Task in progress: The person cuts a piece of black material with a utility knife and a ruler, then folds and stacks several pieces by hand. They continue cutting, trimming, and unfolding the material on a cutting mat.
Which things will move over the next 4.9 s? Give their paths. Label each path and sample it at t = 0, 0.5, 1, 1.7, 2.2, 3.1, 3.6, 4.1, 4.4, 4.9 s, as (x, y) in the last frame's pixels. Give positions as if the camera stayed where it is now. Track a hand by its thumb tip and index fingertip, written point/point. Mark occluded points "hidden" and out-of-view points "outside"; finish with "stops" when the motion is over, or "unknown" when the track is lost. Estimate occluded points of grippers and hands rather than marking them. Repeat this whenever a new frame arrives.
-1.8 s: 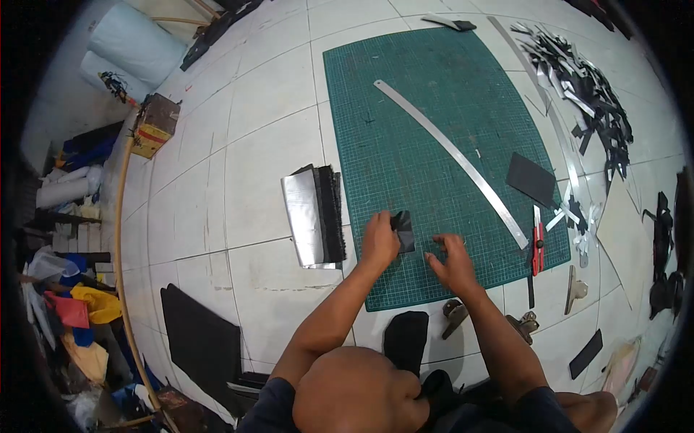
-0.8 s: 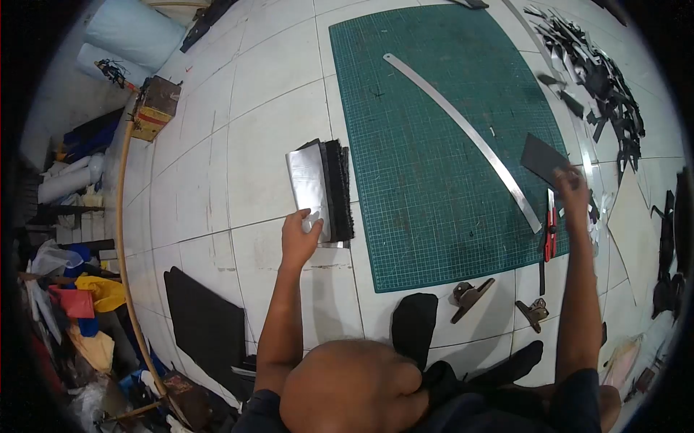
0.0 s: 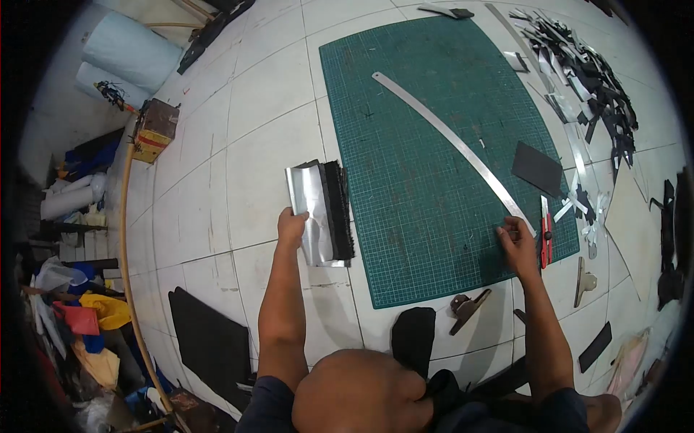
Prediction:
stack of black and silver fabric sheets: (320, 214) (370, 209) (442, 242) (447, 257) (432, 230) (437, 232) (435, 233) (432, 236) (429, 190) (441, 193)
left hand: (306, 211)/(300, 210) (343, 218)/(344, 195) (401, 241)/(405, 225) (415, 254)/(436, 239) (350, 224)/(400, 225) (405, 234)/(392, 230) (401, 237)/(392, 231) (406, 243)/(393, 231) (407, 216)/(389, 202) (409, 210)/(393, 197)
right hand: (500, 231)/(505, 219) (471, 216)/(473, 182) (482, 210)/(473, 166) (435, 198)/(429, 192) (476, 213)/(482, 212) (468, 213)/(482, 198) (475, 220)/(486, 206) (469, 225)/(477, 213) (473, 213)/(478, 202) (462, 223)/(474, 209)

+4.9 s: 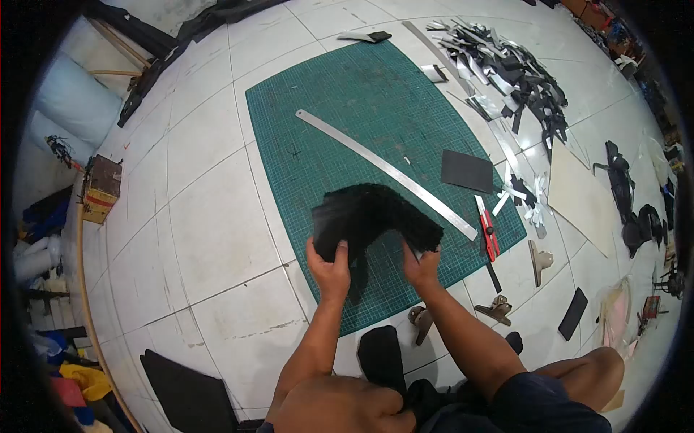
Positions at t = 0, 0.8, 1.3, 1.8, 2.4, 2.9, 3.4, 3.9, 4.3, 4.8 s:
stack of black and silver fabric sheets: (371, 216) (369, 210) (375, 208) (369, 203) (381, 187) (376, 235) (371, 239) (372, 241) (360, 244) (359, 244)
left hand: (343, 240)/(326, 230) (338, 230)/(325, 224) (336, 227)/(327, 221) (336, 224)/(324, 218) (331, 186)/(323, 178) (334, 206)/(318, 195) (332, 265)/(334, 270) (344, 274)/(343, 268) (334, 273)/(333, 266) (333, 274)/(332, 269)
right hand: (397, 240)/(406, 225) (399, 231)/(404, 220) (402, 229)/(405, 221) (401, 224)/(405, 213) (402, 226)/(406, 219) (386, 263)/(391, 259) (386, 270)/(391, 267) (386, 271)/(392, 272) (393, 266)/(411, 257) (386, 227)/(397, 217)

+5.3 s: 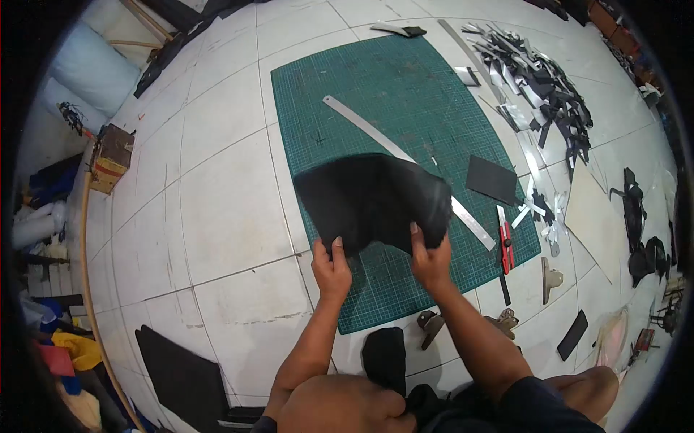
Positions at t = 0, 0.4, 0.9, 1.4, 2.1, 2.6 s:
stack of black and silver fabric sheets: (374, 201) (392, 230) (382, 215) (409, 196) (392, 231) (388, 237)
left hand: (338, 239)/(337, 231) (350, 239)/(339, 227) (344, 235)/(337, 221) (352, 177)/(349, 169) (359, 203)/(355, 196) (358, 205)/(355, 199)
right hand: (413, 227)/(419, 215) (405, 241)/(406, 231) (403, 242)/(406, 231) (426, 224)/(433, 216) (428, 244)/(435, 245) (432, 254)/(447, 253)

